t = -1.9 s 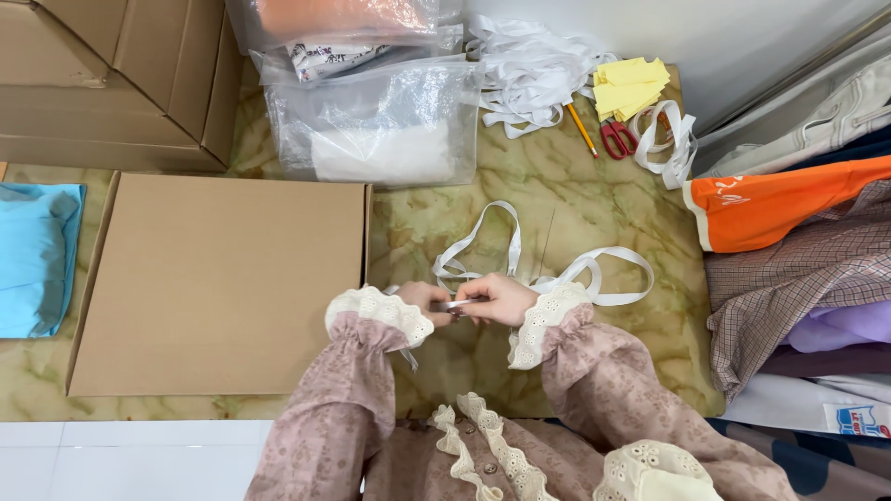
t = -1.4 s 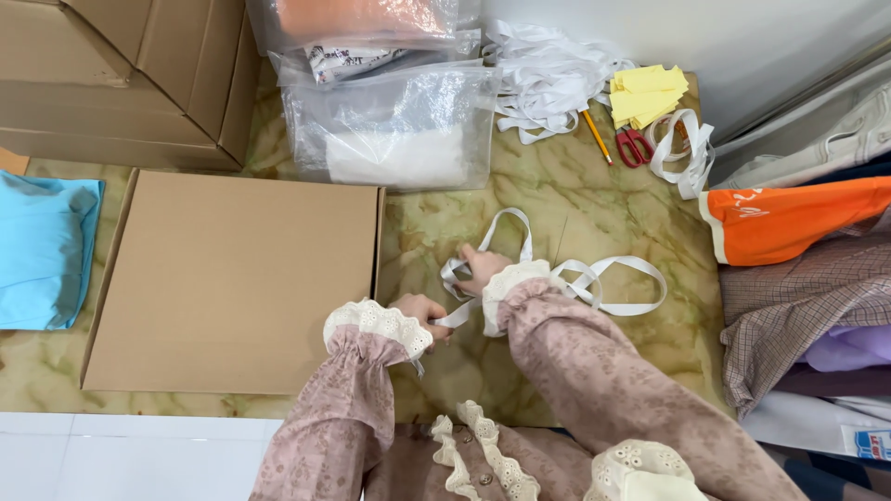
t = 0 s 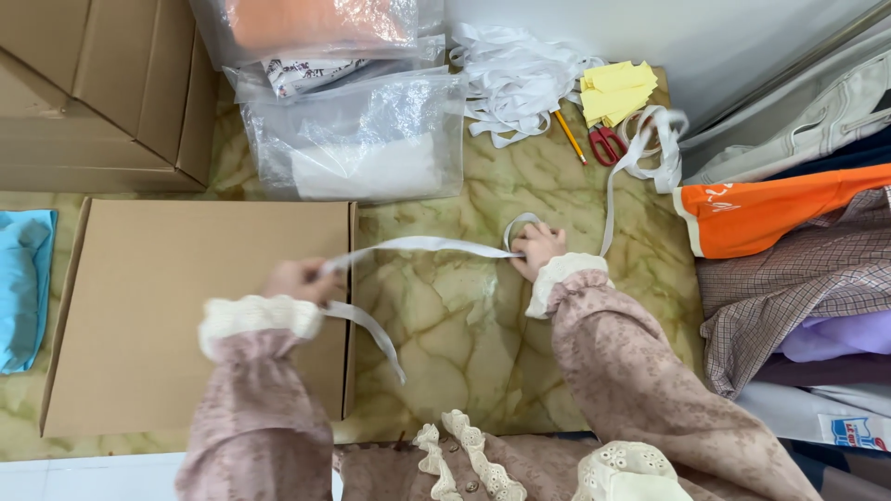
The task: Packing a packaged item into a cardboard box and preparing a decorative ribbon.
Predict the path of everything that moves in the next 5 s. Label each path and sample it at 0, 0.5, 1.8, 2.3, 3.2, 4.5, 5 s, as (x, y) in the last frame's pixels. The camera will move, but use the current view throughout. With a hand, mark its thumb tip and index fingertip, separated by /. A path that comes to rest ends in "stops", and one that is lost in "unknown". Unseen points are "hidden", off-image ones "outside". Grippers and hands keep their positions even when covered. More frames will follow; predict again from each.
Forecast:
long white ribbon: (459, 246) (452, 266) (490, 291) (494, 287) (489, 255) (487, 287) (496, 297)
left hand: (340, 280)/(341, 283) (390, 269)/(374, 234) (410, 289)/(406, 282) (466, 316)/(457, 282) (433, 301)/(412, 267) (432, 298)/(406, 264) (466, 317)/(458, 281)
right hand: (514, 261)/(518, 256) (500, 278)/(504, 278) (579, 290)/(582, 292) (556, 286)/(558, 289) (552, 278)/(558, 251) (559, 298)/(565, 293) (562, 289)/(566, 296)

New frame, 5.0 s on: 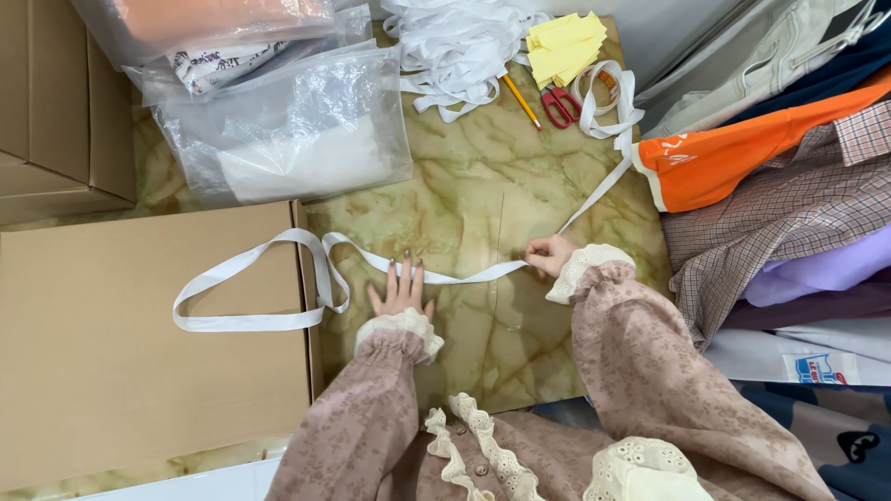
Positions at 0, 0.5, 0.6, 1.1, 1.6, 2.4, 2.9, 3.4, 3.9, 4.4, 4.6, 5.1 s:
long white ribbon: (459, 278) (458, 259) (458, 258) (458, 258) (459, 250) (452, 264) (454, 264) (456, 260) (458, 254) (462, 234) (463, 233) (447, 287)
left hand: (432, 303)/(419, 268) (405, 288)/(387, 255) (404, 286)/(386, 253) (393, 283)/(372, 251) (392, 283)/(371, 251) (390, 284)/(369, 250) (389, 282)/(366, 248) (384, 282)/(359, 248) (380, 278)/(345, 247) (433, 284)/(414, 251) (416, 281)/(394, 251) (410, 281)/(397, 246)
right hand: (526, 262)/(530, 268) (544, 263)/(543, 244) (550, 259)/(547, 244) (560, 256)/(559, 260) (528, 264)/(525, 237) (495, 262)/(505, 259) (515, 285)/(526, 273) (559, 265)/(565, 264) (574, 256)/(583, 260) (536, 258)/(544, 262) (516, 271)/(524, 272) (488, 286)/(496, 290)

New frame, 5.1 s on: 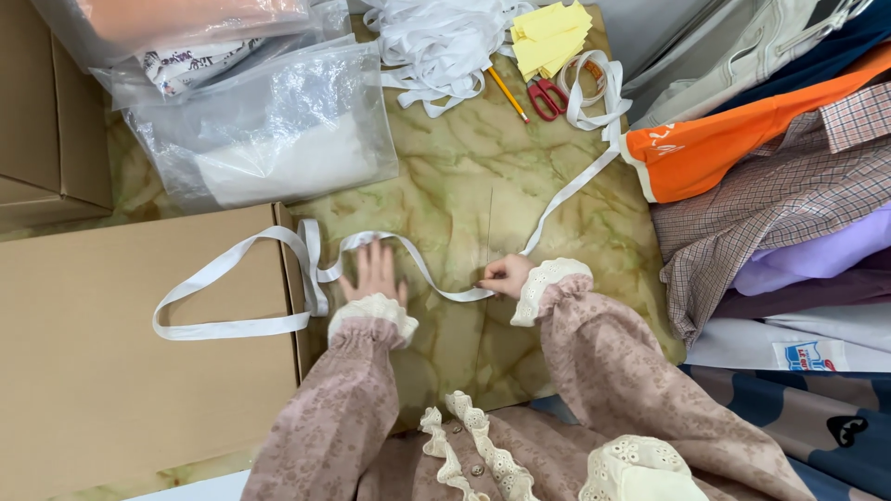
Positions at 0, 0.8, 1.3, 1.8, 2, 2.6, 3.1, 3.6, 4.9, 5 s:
long white ribbon: (439, 289) (471, 287) (468, 271) (466, 261) (463, 258) (459, 257) (458, 259) (455, 243) (453, 250) (453, 250)
left hand: (401, 284)/(387, 249) (458, 266)/(454, 268) (434, 265)/(431, 271) (406, 259)/(405, 269) (393, 264)/(393, 273) (353, 272)/(350, 269) (341, 272)/(339, 268) (352, 289)/(336, 251) (360, 285)/(330, 254) (360, 285)/(332, 254)
right hand: (480, 287)/(489, 290) (497, 283)/(503, 283) (501, 274)/(507, 274) (519, 265)/(522, 264) (532, 259)/(533, 258) (580, 251)/(584, 253) (605, 253)/(602, 253) (552, 262)/(554, 233) (567, 246)/(571, 218) (561, 246)/(561, 222)

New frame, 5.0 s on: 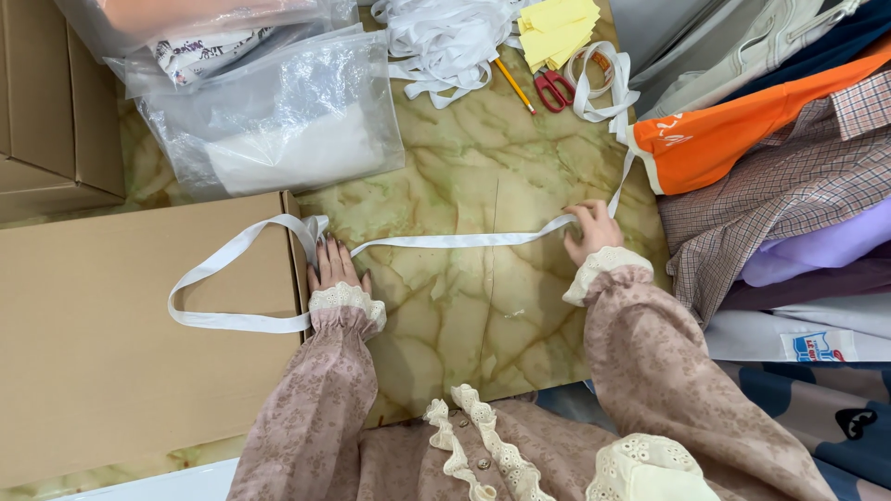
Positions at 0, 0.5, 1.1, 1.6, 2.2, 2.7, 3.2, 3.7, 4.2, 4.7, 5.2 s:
long white ribbon: (459, 241) (456, 244) (455, 251) (455, 255) (453, 242) (453, 241) (451, 244) (438, 243) (416, 247) stops
left hand: (367, 276)/(340, 244) (373, 277)/(354, 245) (379, 285)/(369, 254) (375, 283)/(362, 250) (375, 283)/(355, 250) (376, 282)/(351, 253) (379, 283)/(353, 252) (393, 293)/(369, 260) (362, 316)/(355, 299) (89, 398)/(45, 399) (52, 380)/(15, 354)
right hand: (567, 238)/(568, 213) (540, 247)/(543, 238) (557, 245)/(555, 237) (571, 253)/(568, 245) (563, 229)/(573, 206) (549, 230)/(566, 208) (492, 263)/(494, 235) (457, 285)/(458, 252) (436, 285)/(434, 255) (345, 328)/(353, 307) (242, 362)/(292, 328)

